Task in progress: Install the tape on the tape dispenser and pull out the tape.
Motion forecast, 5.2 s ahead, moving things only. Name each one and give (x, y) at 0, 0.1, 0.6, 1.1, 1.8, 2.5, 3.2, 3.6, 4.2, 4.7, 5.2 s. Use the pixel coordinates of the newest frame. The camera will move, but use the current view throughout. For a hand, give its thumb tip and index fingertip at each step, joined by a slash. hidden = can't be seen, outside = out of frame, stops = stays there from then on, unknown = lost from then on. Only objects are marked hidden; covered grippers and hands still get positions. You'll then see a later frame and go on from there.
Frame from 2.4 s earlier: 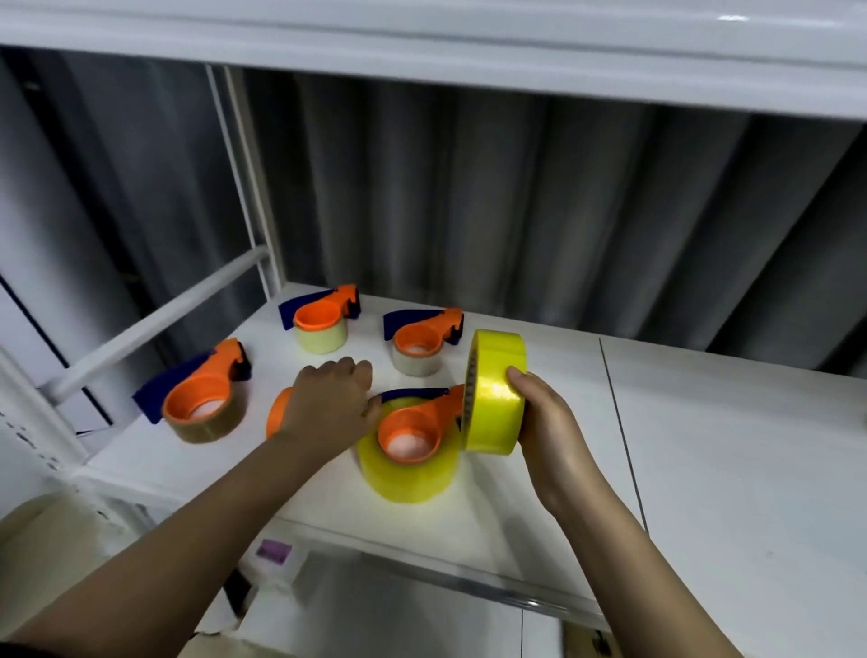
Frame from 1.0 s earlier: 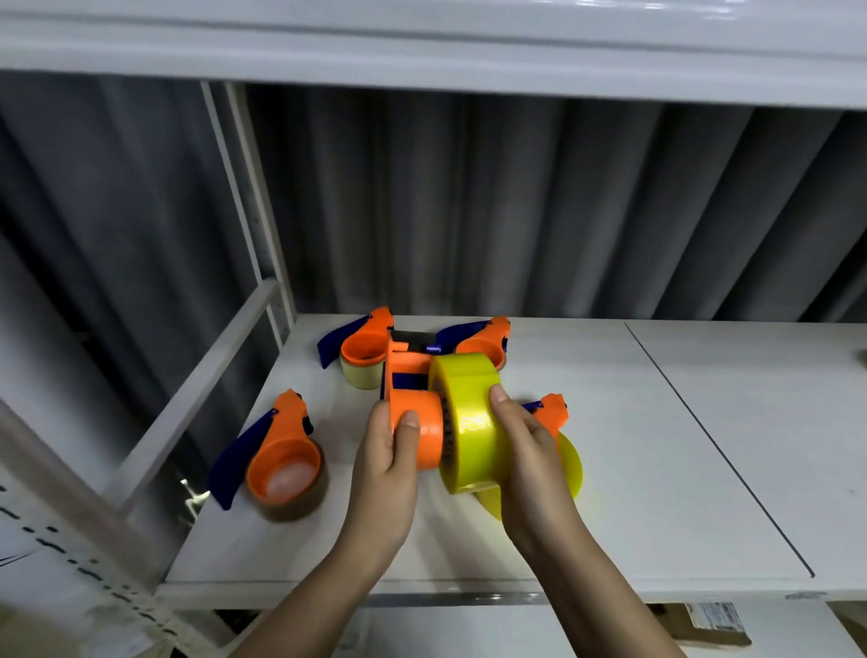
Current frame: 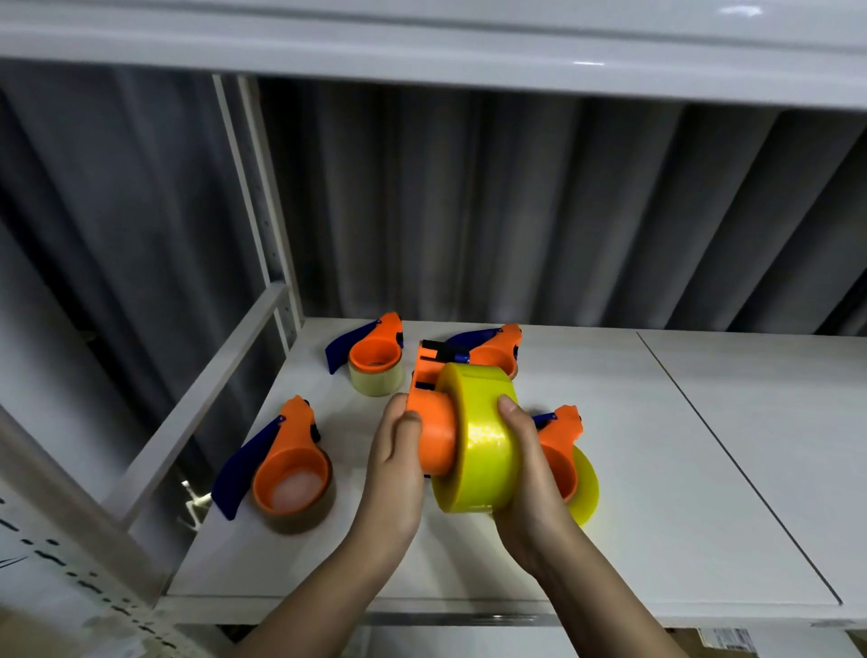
yellow tape roll: (475, 438) (473, 440) (451, 444) (423, 461) (426, 465) (437, 465) (446, 470) (421, 490) (426, 509) (416, 507) (425, 500)
orange and blue tape dispenser: (431, 407) (426, 387) (418, 381) (445, 388) (450, 385) (442, 377) (445, 380) (441, 397) (471, 415) (480, 419) (479, 406)
left hand: (420, 404)/(425, 377) (441, 415)/(448, 380) (470, 434)/(452, 382) (417, 398)/(451, 413) (436, 425)/(444, 436) (444, 461)/(436, 444) (450, 466)/(449, 461) (440, 420)/(456, 463) (447, 447)/(452, 489) (435, 447)/(448, 484) (439, 437)/(452, 473)
right hand: (494, 394)/(493, 386) (480, 402)/(462, 405) (456, 405)/(426, 416) (439, 435)/(470, 374) (445, 410)/(442, 404) (464, 397)/(465, 390) (477, 387)/(481, 394) (463, 399)/(468, 411) (497, 366)/(510, 369) (489, 359)/(494, 365) (517, 359)/(521, 369)

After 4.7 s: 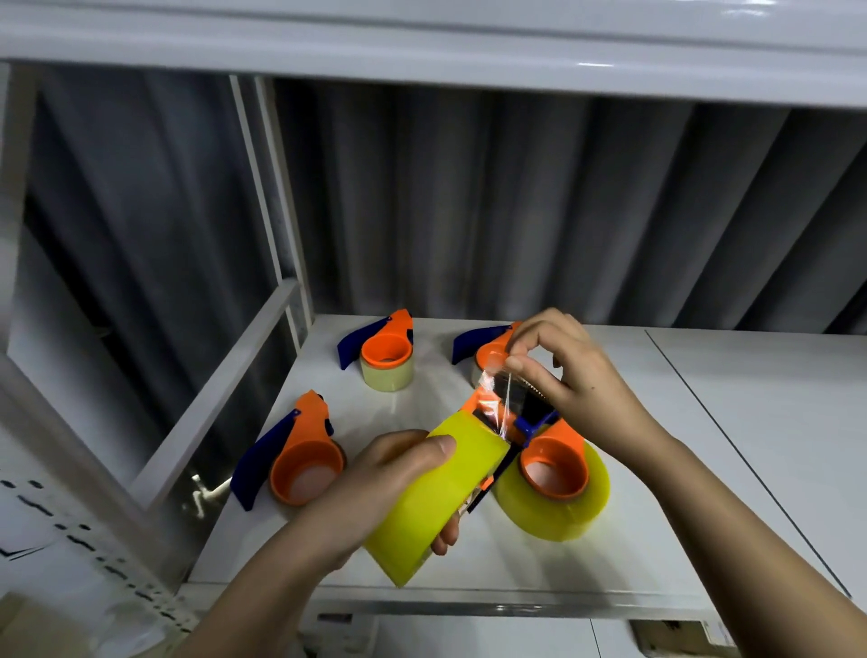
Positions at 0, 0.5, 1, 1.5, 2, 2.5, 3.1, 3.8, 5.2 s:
yellow tape roll: (436, 495) (445, 488) (466, 492) (463, 500) (462, 502) (462, 502) (470, 498) (462, 521) (437, 497)
orange and blue tape dispenser: (499, 411) (497, 399) (505, 398) (508, 403) (510, 405) (511, 405) (504, 400) (490, 427) (473, 418)
left hand: (454, 437)/(468, 473) (458, 428)/(471, 463) (480, 436)/(481, 469) (487, 454)/(481, 471) (478, 451)/(484, 471) (477, 450)/(486, 475) (483, 458)/(493, 463) (492, 463)/(498, 474) (463, 456)/(463, 461)
right hand: (506, 353)/(508, 359) (532, 354)/(535, 363) (559, 372)/(555, 384) (547, 362)/(549, 370) (562, 367)/(535, 377) (544, 363)/(520, 351) (531, 351)/(527, 364) (504, 360)/(513, 370) (495, 347)/(502, 362)

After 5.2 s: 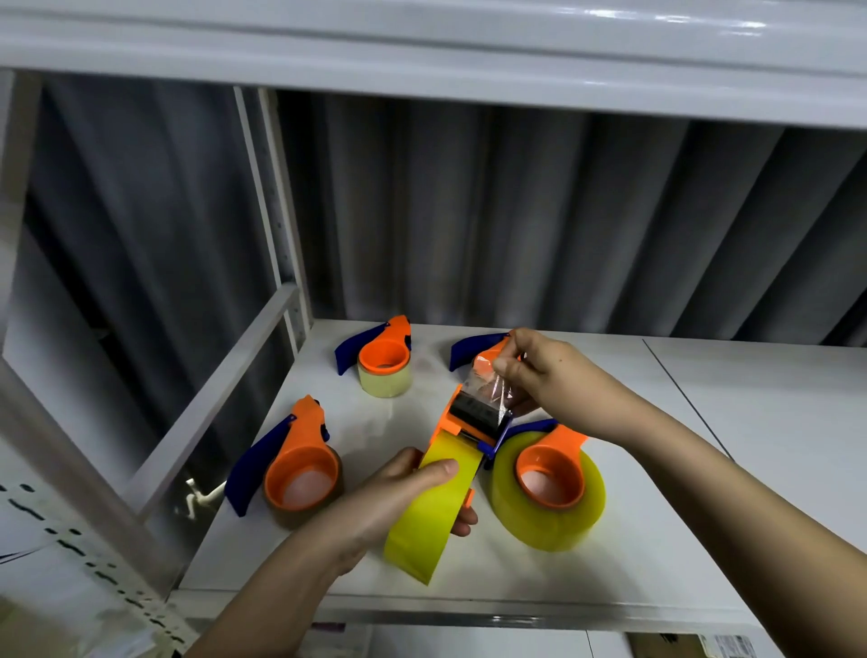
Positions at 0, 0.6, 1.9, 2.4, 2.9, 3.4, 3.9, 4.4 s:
yellow tape roll: (432, 506) (425, 515) (423, 510) (422, 515) (419, 517) (409, 525) (414, 521) (415, 513)
orange and blue tape dispenser: (469, 426) (462, 433) (458, 427) (458, 433) (458, 436) (452, 443) (453, 441) (442, 432)
left hand: (458, 465)/(459, 469) (451, 458)/(456, 475) (449, 452)/(453, 469) (447, 462)/(456, 499) (452, 466)/(444, 484) (458, 462)/(452, 486) (441, 475)/(447, 475) (418, 433)/(405, 468)
right hand: (492, 355)/(498, 371) (492, 362)/(495, 374) (474, 373)/(483, 343) (472, 369)/(486, 380) (473, 371)/(487, 382) (479, 361)/(492, 370) (482, 358)/(494, 366) (454, 347)/(467, 355)

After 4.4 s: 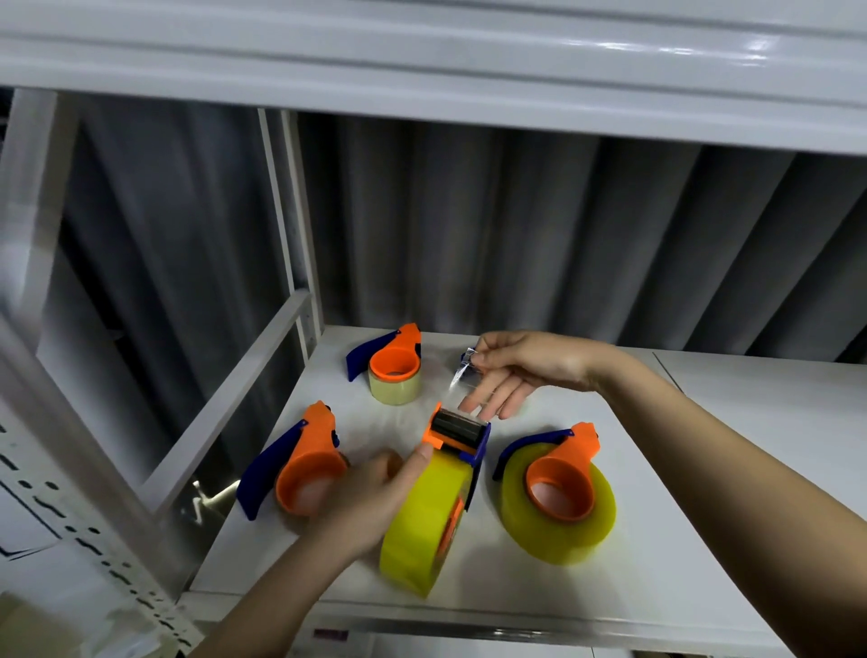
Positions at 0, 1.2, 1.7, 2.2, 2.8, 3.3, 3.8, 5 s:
left hand: (430, 441)/(416, 476) (473, 356)/(472, 363) (471, 352)/(470, 363) (473, 341)/(475, 363) (477, 359)/(476, 373) (469, 366)/(466, 372) (473, 369)/(466, 371) (469, 364)/(476, 373)
right hand: (467, 356)/(480, 365) (497, 335)/(495, 341) (476, 354)/(482, 360) (480, 365)/(483, 374) (478, 364)/(480, 372) (491, 338)/(493, 346) (484, 376)/(492, 358) (478, 376)/(478, 384)

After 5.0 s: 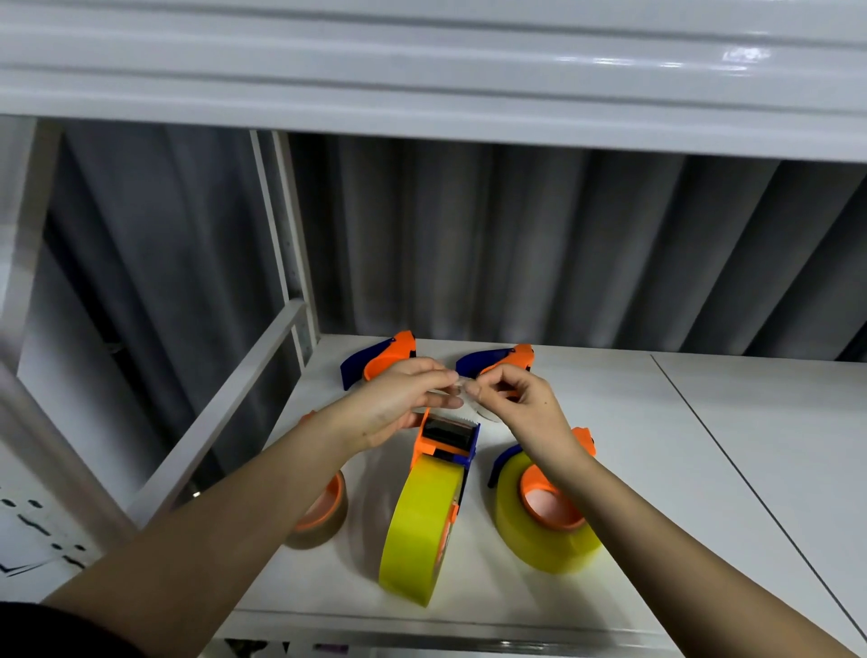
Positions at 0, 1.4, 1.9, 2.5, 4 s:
orange and blue tape dispenser: (443, 446) (443, 446) (443, 446) (443, 446) (434, 429)
left hand: (458, 372)/(465, 380) (449, 384)/(447, 392) (447, 409)/(445, 405) (444, 407)/(447, 401) (419, 468)/(427, 468)
right hand: (467, 384)/(468, 392) (457, 383)/(448, 392) (454, 413)/(455, 417) (454, 420)/(460, 432) (462, 391)/(430, 404)

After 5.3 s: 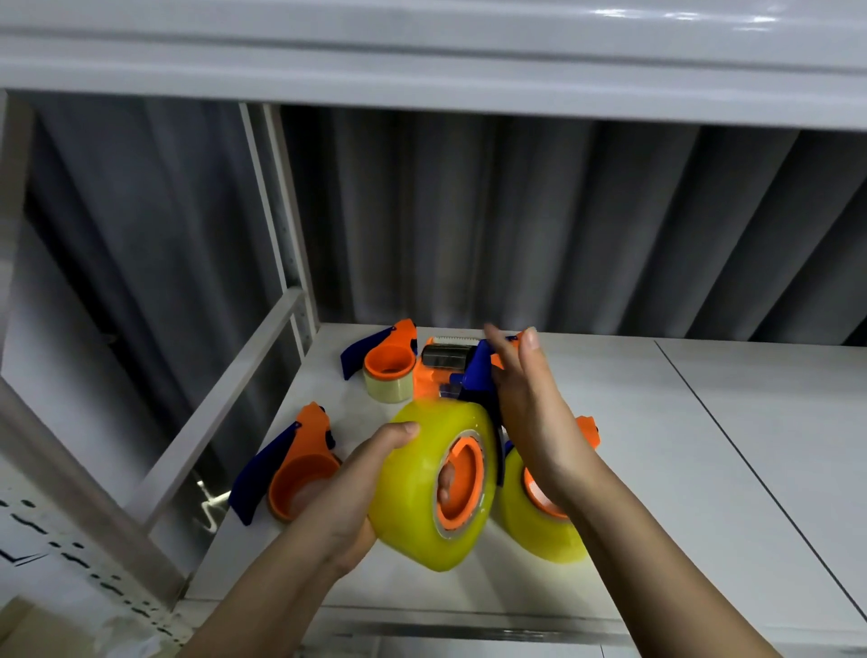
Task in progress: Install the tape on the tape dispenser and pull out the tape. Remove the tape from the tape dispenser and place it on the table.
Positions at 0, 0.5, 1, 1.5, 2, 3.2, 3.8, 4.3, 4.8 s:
yellow tape roll: (432, 484) (439, 486) (447, 466) (434, 455) (417, 471) (419, 474) (410, 490) (414, 490) (416, 498)
orange and blue tape dispenser: (455, 387) (461, 390) (439, 381) (435, 404) (426, 433) (426, 440) (425, 433) (432, 440) (415, 478)
orange and blue tape dispenser with brown tape: (299, 473) (299, 473) (299, 473) (299, 473) (299, 473) (299, 473) (304, 474) (306, 466) (374, 376)
left hand: (418, 432)/(434, 420) (433, 424)/(448, 432) (459, 468)/(466, 428) (471, 476)/(441, 438) (462, 498)/(444, 466) (475, 496)/(461, 411) (345, 457)/(325, 448) (340, 487)/(331, 475) (374, 392)/(387, 372)
right hand: (519, 344)/(467, 333) (503, 334)/(459, 359) (536, 351)/(513, 352) (470, 443)/(477, 424) (478, 459)/(470, 431) (477, 460)/(469, 431) (390, 452)/(395, 433) (366, 487)/(373, 477) (362, 429)/(385, 361)

